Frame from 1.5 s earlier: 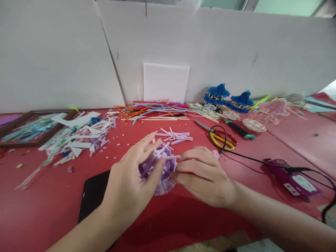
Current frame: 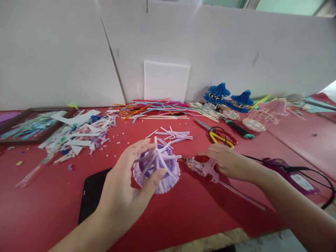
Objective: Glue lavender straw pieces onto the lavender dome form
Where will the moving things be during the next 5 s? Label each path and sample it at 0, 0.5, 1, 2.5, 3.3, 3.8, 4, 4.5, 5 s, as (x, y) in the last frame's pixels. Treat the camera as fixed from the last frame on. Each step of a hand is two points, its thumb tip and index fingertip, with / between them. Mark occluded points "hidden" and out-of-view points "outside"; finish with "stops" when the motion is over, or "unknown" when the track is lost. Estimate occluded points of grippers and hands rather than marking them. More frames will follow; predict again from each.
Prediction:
pink hot glue gun: (205, 169) (199, 167) (199, 165) (200, 162) (207, 156) (225, 161) (212, 172) (207, 174) (208, 173)
left hand: (159, 166)/(153, 147) (160, 155)/(161, 141) (159, 153)/(164, 143) (148, 187)/(146, 132) (152, 181)/(140, 151) (152, 167)/(138, 145) (151, 169)/(136, 146) (150, 172)/(138, 148) (150, 173)/(138, 148)
right hand: (222, 162)/(201, 157) (214, 162)/(197, 155) (214, 163)/(197, 155) (214, 162)/(198, 153) (208, 157)/(205, 145) (207, 162)/(202, 151) (205, 163)/(197, 159) (203, 160)/(199, 163) (205, 159)/(202, 164)

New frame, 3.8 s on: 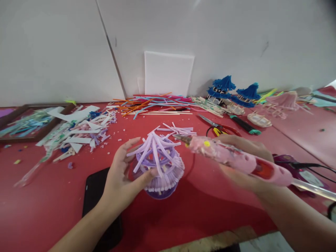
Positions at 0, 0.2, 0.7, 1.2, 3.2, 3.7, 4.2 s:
pink hot glue gun: (236, 159) (225, 172) (218, 173) (219, 172) (221, 161) (216, 160) (216, 160)
left hand: (156, 166)/(140, 142) (155, 167)/(138, 143) (154, 171)/(140, 145) (154, 171)/(141, 146) (153, 169)/(138, 145) (154, 175)/(137, 143) (117, 172)/(97, 129)
right hand: (215, 160)/(210, 148) (215, 161)/(207, 157) (213, 158)/(208, 162) (215, 157)/(212, 162) (227, 158)/(214, 152) (196, 131)/(191, 129) (193, 132)/(192, 131)

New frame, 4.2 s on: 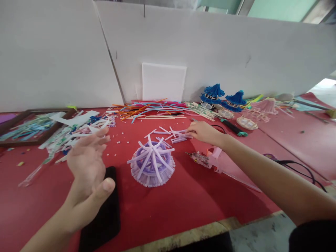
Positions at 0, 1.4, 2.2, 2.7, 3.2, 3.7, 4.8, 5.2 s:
lavender straw piece: (183, 134) (192, 170) (166, 158) (162, 159) (163, 161) (161, 161) (159, 160) (161, 163)
left hand: (119, 163)/(102, 131) (163, 155)/(175, 170) (147, 149)/(149, 140) (149, 150)/(150, 140) (157, 150)/(155, 143) (155, 150)/(153, 141) (150, 148)/(151, 140) (153, 154)/(152, 146)
right hand: (187, 134)/(186, 134) (183, 189)/(191, 182) (180, 172)/(182, 181) (172, 170)/(176, 180) (169, 172)/(173, 183) (168, 172)/(174, 184) (167, 175)/(167, 179) (164, 154)/(159, 151)

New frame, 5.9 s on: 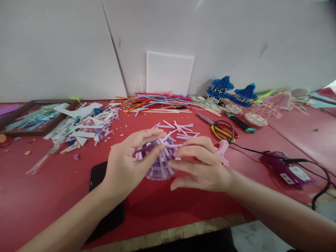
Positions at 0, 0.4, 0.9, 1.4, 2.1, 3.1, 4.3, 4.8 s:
pink hot glue gun: (222, 153) (222, 153) (222, 153) (211, 160) hidden (210, 165) (207, 163) (212, 166)
left hand: (164, 145)/(163, 135) (164, 145)/(164, 136) (163, 146)/(163, 138) (157, 143)/(167, 136) (121, 129)/(138, 127) (142, 177)/(139, 143) (162, 175)/(158, 146) (161, 171)/(157, 146)
right hand: (172, 182)/(170, 165) (172, 171)/(169, 173) (195, 183)/(186, 187) (224, 154)/(207, 152) unknown

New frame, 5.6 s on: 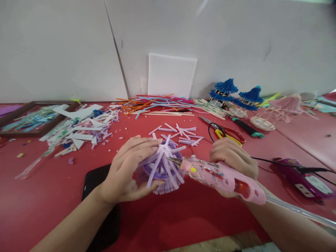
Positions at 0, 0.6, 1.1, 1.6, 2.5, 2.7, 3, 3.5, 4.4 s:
pink hot glue gun: hidden hidden hidden hidden hidden hidden hidden (227, 170) (240, 168)
left hand: (164, 181)/(160, 153) (163, 178)/(160, 151) (162, 178)/(157, 151) (162, 178)/(157, 151) (164, 180)/(158, 151) (164, 180)/(159, 152) (164, 179)/(159, 152) (156, 221)/(144, 148) (136, 199)/(125, 143)
right hand: (217, 169)/(212, 167) (220, 167)/(214, 158) (228, 171)/(218, 172) (229, 171)/(222, 177) (233, 179)/(221, 180) (232, 179)/(221, 181) (233, 177)/(225, 183) (236, 170)/(222, 160) (205, 132)/(204, 138)

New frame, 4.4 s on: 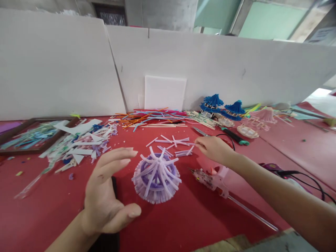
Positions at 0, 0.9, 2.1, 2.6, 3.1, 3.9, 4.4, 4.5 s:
lavender straw piece: (191, 149) (203, 164) (173, 211) (169, 180) (168, 175) stops
left hand: (139, 205)/(130, 159) (170, 161)/(178, 166) (149, 190)/(157, 197) (153, 167)/(153, 151) (161, 170)/(159, 155) (164, 162)/(160, 153) (166, 164)/(163, 153) (165, 164)/(163, 155)
right hand: (198, 143)/(197, 149) (185, 169)/(188, 167) (201, 225)/(192, 231) (181, 204)/(178, 203) (179, 193)/(175, 198) (175, 190)/(175, 199) stops

